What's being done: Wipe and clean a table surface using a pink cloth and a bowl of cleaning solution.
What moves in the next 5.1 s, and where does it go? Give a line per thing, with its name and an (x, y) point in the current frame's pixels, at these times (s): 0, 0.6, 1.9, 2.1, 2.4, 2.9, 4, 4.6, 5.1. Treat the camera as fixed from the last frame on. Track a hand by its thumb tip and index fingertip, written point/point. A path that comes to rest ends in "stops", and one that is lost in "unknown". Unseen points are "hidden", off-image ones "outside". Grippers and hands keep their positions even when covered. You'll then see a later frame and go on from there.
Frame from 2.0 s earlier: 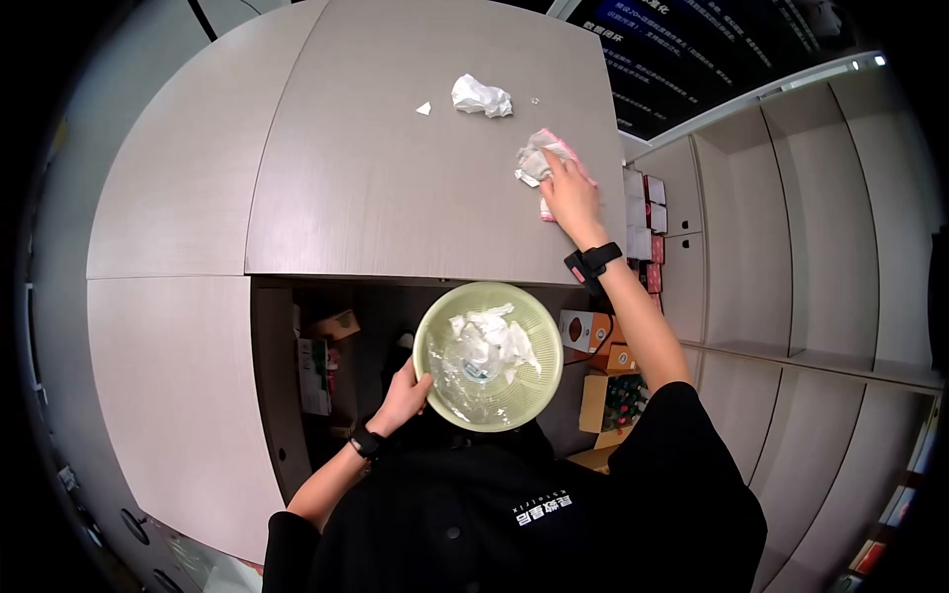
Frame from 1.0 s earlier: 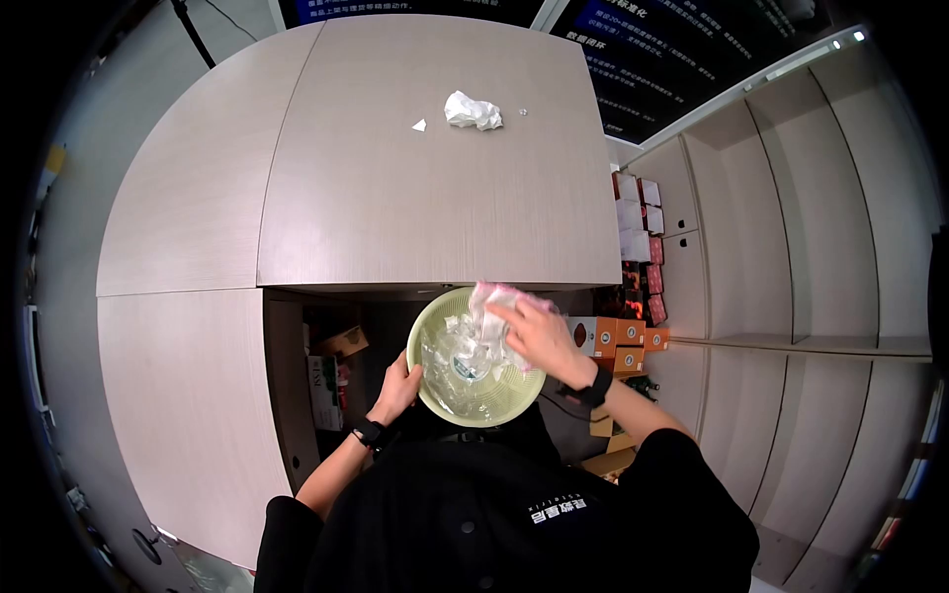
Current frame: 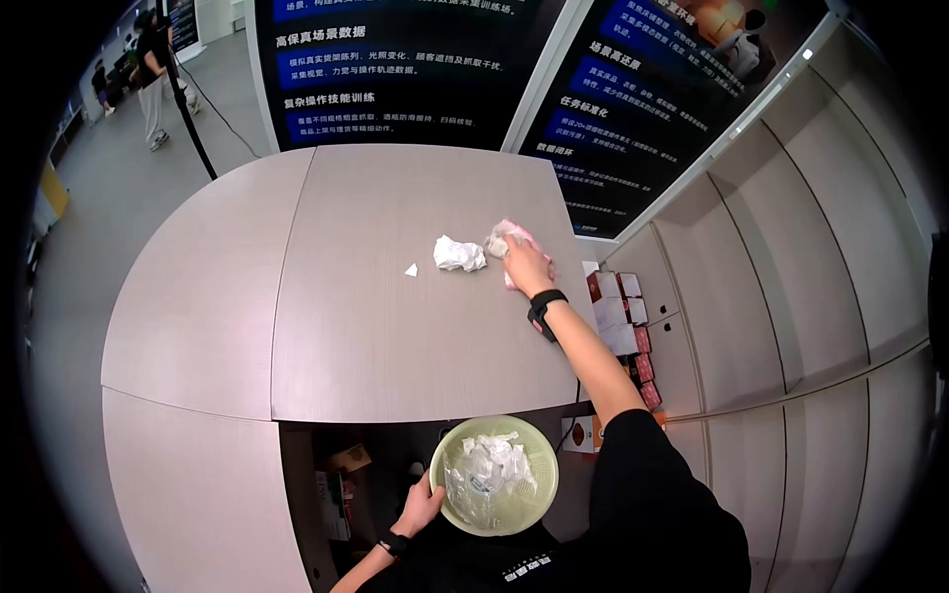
light green plastic bowl: (494, 476) (495, 480) (492, 476) (494, 478) (494, 478) (486, 475) (481, 470) (507, 468) (527, 458)
pink and white cloth: (513, 248) (507, 391) (489, 317) (509, 385) (524, 458) (424, 279) (497, 445) (538, 422) (618, 417)
crumpled white tissue: (460, 255) (460, 255) (471, 324) (494, 401) hidden hidden hidden hidden hidden
left hand: (441, 483)/(439, 465) (440, 479)/(443, 465) (439, 481)/(440, 467) (439, 479)/(440, 464) (441, 481)/(439, 463) (435, 481)/(433, 463) (431, 483)/(429, 468) (457, 474)/(454, 447) (455, 459)/(456, 431)
right hand: (509, 253)/(507, 231) (514, 411)/(501, 386) (489, 325)/(482, 306) (514, 402)/(503, 382) (534, 464)/(519, 449) (443, 285)/(427, 260) (519, 448)/(504, 431) (549, 427)/(542, 405) (630, 425)/(627, 399)

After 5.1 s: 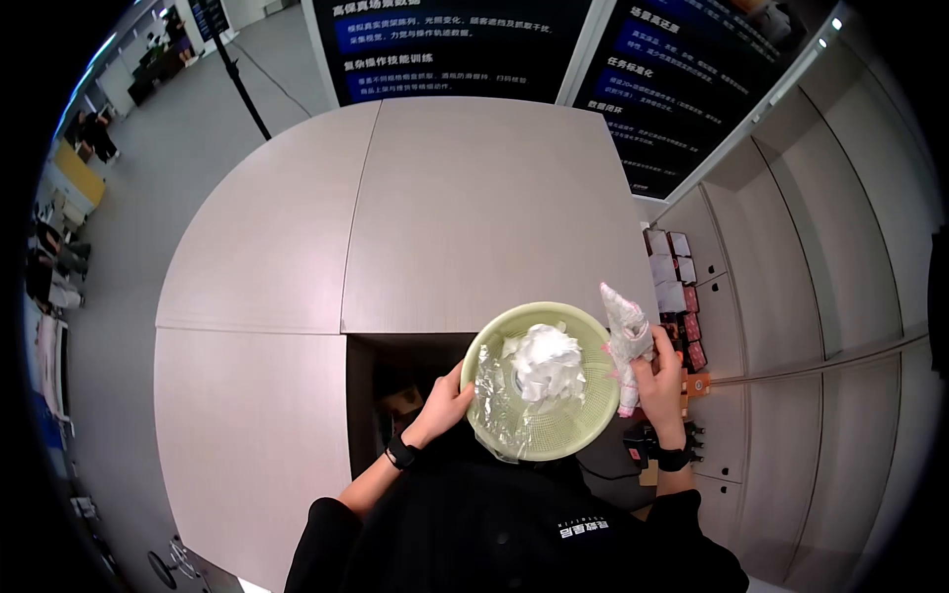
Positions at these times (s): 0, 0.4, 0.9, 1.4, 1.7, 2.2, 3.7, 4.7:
light green plastic bowl: (541, 381) (457, 334) (254, 243) (263, 239) stops
pink and white cloth: (626, 341) (655, 339) (652, 349) (680, 320) (701, 301) (649, 309) (637, 269) (620, 224)
left hand: (474, 377)/(479, 352) (384, 348)/(392, 338) (232, 283)/(238, 285) (170, 267)/(170, 260) (442, 224)/(448, 174) (638, 329)/(644, 299) (638, 293)/(635, 263) (616, 243)/(610, 216)
right hand: (637, 349)/(637, 324) (662, 355)/(664, 329) (659, 362)/(663, 335) (699, 357)/(705, 333) (710, 315)/(721, 287) (651, 329)/(648, 319) (649, 288)/(642, 279) (625, 242)/(616, 228)

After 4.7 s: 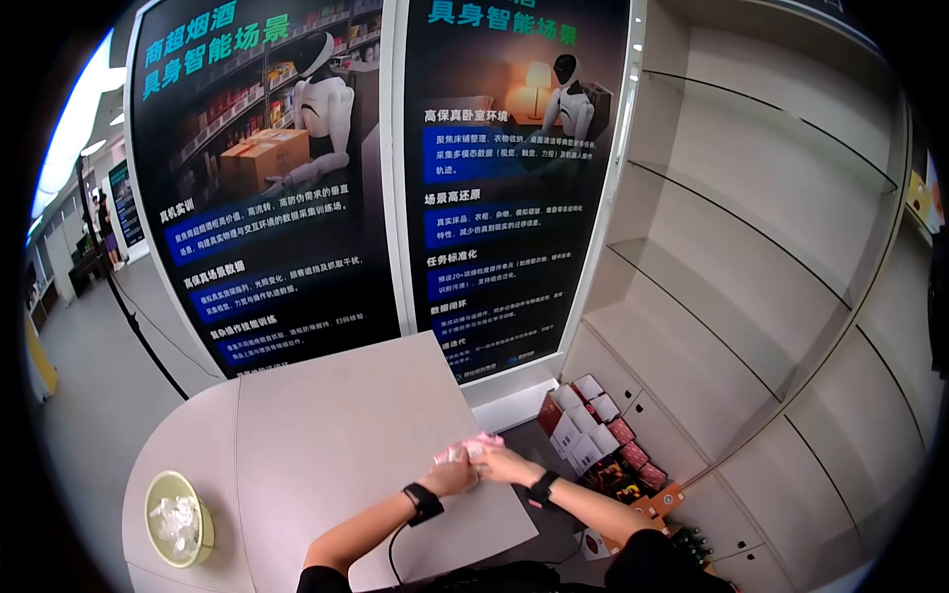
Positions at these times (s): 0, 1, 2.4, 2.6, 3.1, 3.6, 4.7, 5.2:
pink and white cloth: (470, 449) (449, 405) (429, 365) (429, 355) (428, 364) (418, 341) (414, 346) (411, 337)
left hand: (473, 468)/(460, 442) (454, 420)/(443, 394) (431, 378)/(424, 360) (426, 364)/(421, 348) (423, 375)/(421, 357) (414, 350)/(411, 335) (411, 358)/(407, 341) (406, 348)/(404, 332)
right hand: (479, 465)/(465, 456) (456, 419)/(448, 417) (435, 375)/(430, 376) (429, 367)/(424, 365) (429, 376)/(429, 376) (420, 351)/(416, 349) (415, 354)/(415, 357) (411, 343)/(410, 347)

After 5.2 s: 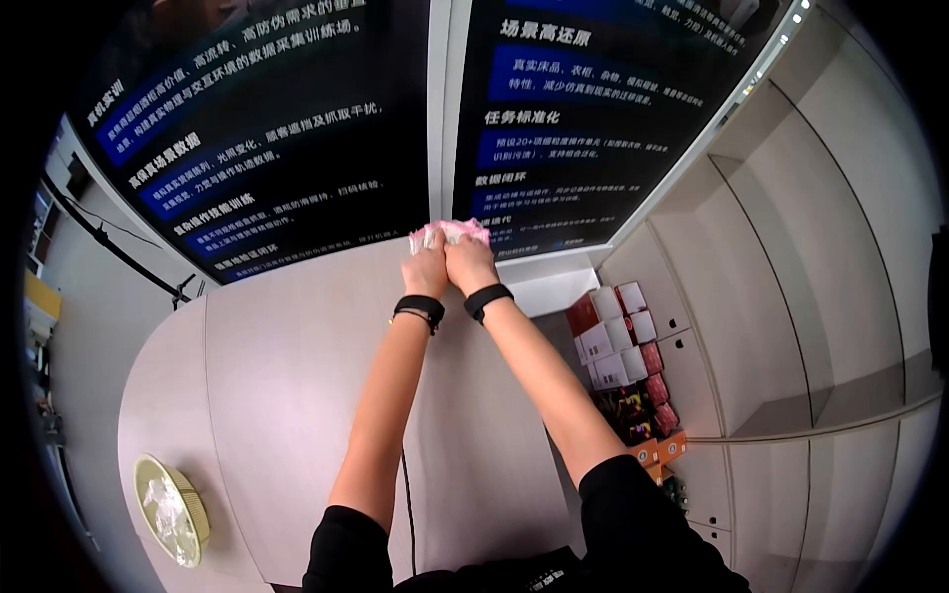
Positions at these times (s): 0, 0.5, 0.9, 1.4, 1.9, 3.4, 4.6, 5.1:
pink and white cloth: (449, 234) (447, 275) (445, 298) (444, 287) (446, 324) (443, 314) (453, 343) (460, 378)
left hand: (440, 252)/(438, 225) (434, 292)/(435, 264) (432, 317)/(433, 286) (430, 303)/(431, 274) (435, 346)/(434, 312) (431, 337)/(431, 303) (443, 372)/(435, 332) (456, 411)/(445, 369)
right hand: (448, 247)/(446, 247) (446, 293)/(445, 284) (444, 316)/(443, 309) (441, 305)/(439, 299) (447, 349)/(447, 339) (442, 333)/(439, 317) (455, 372)/(453, 356) (465, 408)/(461, 391)

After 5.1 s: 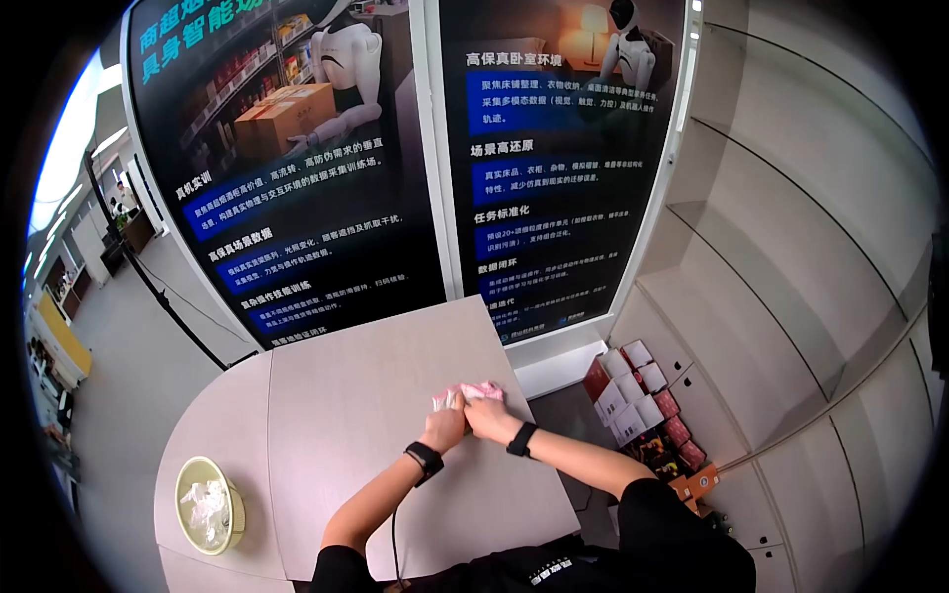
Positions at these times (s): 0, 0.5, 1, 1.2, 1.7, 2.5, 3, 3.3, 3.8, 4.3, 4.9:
pink and white cloth: (469, 394) (475, 421) (474, 420) (474, 419) (475, 418) (478, 436) (479, 436) (485, 456) (494, 472) stops
left hand: (468, 421)/(457, 388) (471, 446)/(463, 414) (473, 442)/(462, 412) (472, 442)/(463, 412) (469, 442)/(462, 411) (476, 460)/(464, 429) (476, 460)/(466, 429) (482, 480)/(475, 451) (488, 496)/(480, 466) stops
right hand: (475, 418)/(471, 406) (482, 444)/(472, 425) (482, 443)/(478, 428) (482, 443)/(478, 427) (481, 441)/(475, 423) (488, 458)/(482, 448) (488, 457)/(483, 448) (493, 475)/(487, 461) (505, 492)/(497, 478) stops

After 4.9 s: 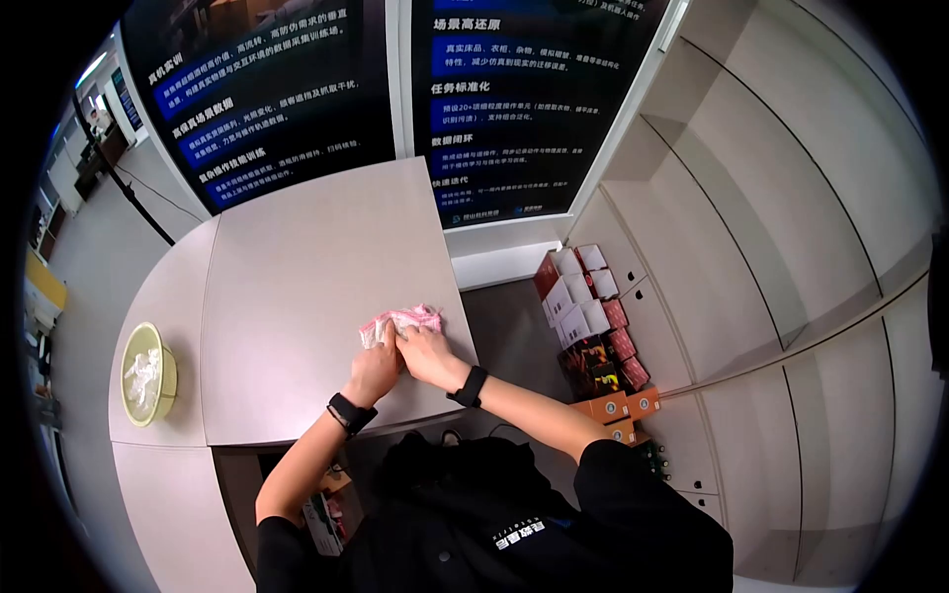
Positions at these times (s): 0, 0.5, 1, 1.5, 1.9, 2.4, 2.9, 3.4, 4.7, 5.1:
pink and white cloth: (402, 323) (401, 327) (398, 338) (390, 316) (381, 332) (382, 321) (380, 322) (373, 343) (362, 295) (361, 288)
left hand: (400, 352)/(386, 318) (387, 357)/(387, 317) (383, 364)/(380, 326) (375, 346)/(375, 305) (365, 362)/(368, 321) (366, 352)/(367, 312) (365, 351)/(366, 311) (363, 368)/(360, 328) (359, 328)/(351, 296) (354, 317)/(349, 284)
right hand: (411, 350)/(404, 335) (408, 354)/(405, 343) (402, 366)/(398, 345) (391, 340)/(390, 323) (386, 361)/(384, 337) (383, 351)/(383, 331) (380, 348)/(379, 320) (378, 363)/(376, 343) (369, 310)/(367, 305) (365, 313)/(362, 304)

